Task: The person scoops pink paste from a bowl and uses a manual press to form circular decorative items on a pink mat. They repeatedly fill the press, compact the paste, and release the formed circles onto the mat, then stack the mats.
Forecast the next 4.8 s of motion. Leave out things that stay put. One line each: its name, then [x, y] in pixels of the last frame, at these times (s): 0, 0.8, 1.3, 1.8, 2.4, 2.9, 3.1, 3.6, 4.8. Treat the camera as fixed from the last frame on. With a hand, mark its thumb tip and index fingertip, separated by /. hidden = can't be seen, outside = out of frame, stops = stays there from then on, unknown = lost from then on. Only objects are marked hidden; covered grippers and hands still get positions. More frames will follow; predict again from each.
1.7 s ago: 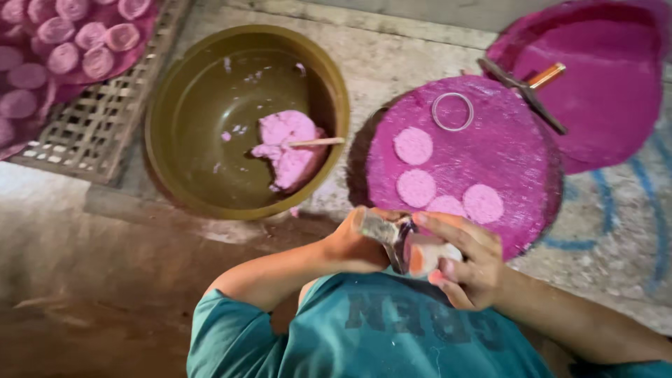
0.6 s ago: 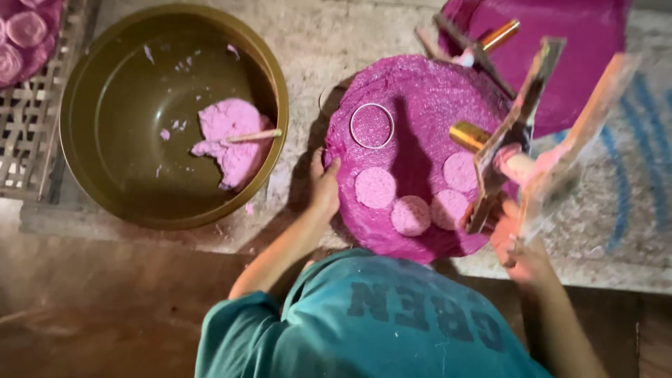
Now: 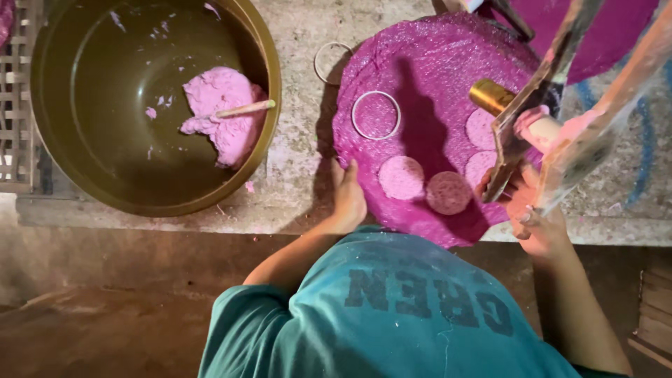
press barrel with brass tube and handles: [522, 124] [496, 114] [404, 156] [380, 131] [362, 120] [380, 116] [376, 106] [485, 99] [401, 97]
wooden press plunger: [583, 149] [549, 140] [450, 135] [412, 117] [394, 110] [411, 103] [411, 100] [532, 104] [430, 79]
metal ring mold: [376, 116] [371, 124] [367, 132] [367, 132] [367, 132] [367, 132] [367, 132] [379, 126] [396, 97]
left hand: [349, 158]/[337, 145] [369, 156]/[370, 137] [338, 72]/[373, 52] [311, 53]/[332, 56] [294, 32]/[322, 42] [319, 27]/[340, 36] [312, 22]/[336, 30] [377, 157]/[378, 80] [332, 8]/[354, 32]
right hand: [521, 212]/[497, 160] [513, 200]/[483, 159] [492, 155]/[451, 187] [445, 136]/[442, 178] [425, 131]/[429, 168] [441, 122]/[445, 158] [443, 120]/[438, 145] [550, 149]/[489, 127] [454, 90]/[466, 130]

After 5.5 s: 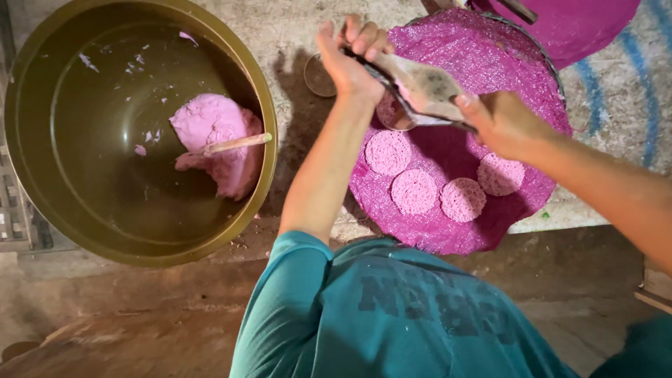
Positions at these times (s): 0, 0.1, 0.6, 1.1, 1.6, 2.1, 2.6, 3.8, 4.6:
press barrel with brass tube and handles: [407, 107] [415, 98] [398, 84] [556, 126] [467, 218] outside [64, 319] [72, 234] [14, 237]
wooden press plunger: [433, 87] [438, 78] [429, 78] [595, 125] [522, 219] outside [82, 282] [17, 173] outside
metal ring mold: [396, 111] [396, 111] [396, 111] [410, 108] [433, 137] stops
wooden spatula stick: [238, 143] [238, 143] [238, 143] [238, 143] [238, 143] [238, 143] [238, 143] [238, 173] [193, 137]
left hand: [325, 13]/[348, 36] [330, 14]/[353, 34] [324, 9]/[356, 13] [421, 135]/[400, 65] [471, 225]/[491, 175] [256, 377]/[284, 331] [88, 321]/[109, 291] [77, 208]/[33, 199] [10, 206]/outside
right hand: [459, 93]/[470, 127] [462, 89]/[476, 122] [459, 90]/[458, 107] [607, 179]/[543, 162] [542, 257]/[543, 225] outside/[315, 342] [94, 216]/[67, 219] [222, 185]/[236, 184] [163, 157]/[177, 146]

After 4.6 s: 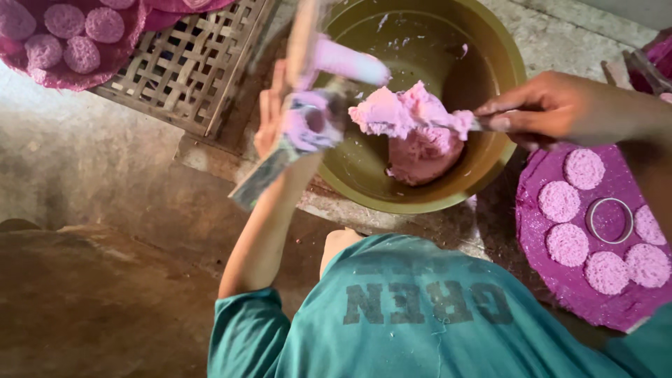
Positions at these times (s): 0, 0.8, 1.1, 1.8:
press barrel with brass tube and handles: [307, 124] [349, 136] [354, 150] [358, 144]
wooden press plunger: [315, 53] [396, 78] [387, 89] [395, 81]
wooden spatula stick: [470, 124] [417, 142] [410, 147] [395, 151]
left hand: [331, 100]/[302, 72] [377, 152]/[368, 125] [373, 147]/[371, 116] [366, 131]/[355, 82]
right hand: [491, 127]/[470, 124] [460, 153]/[463, 141] [450, 166]/[433, 147] [412, 157]/[411, 147]

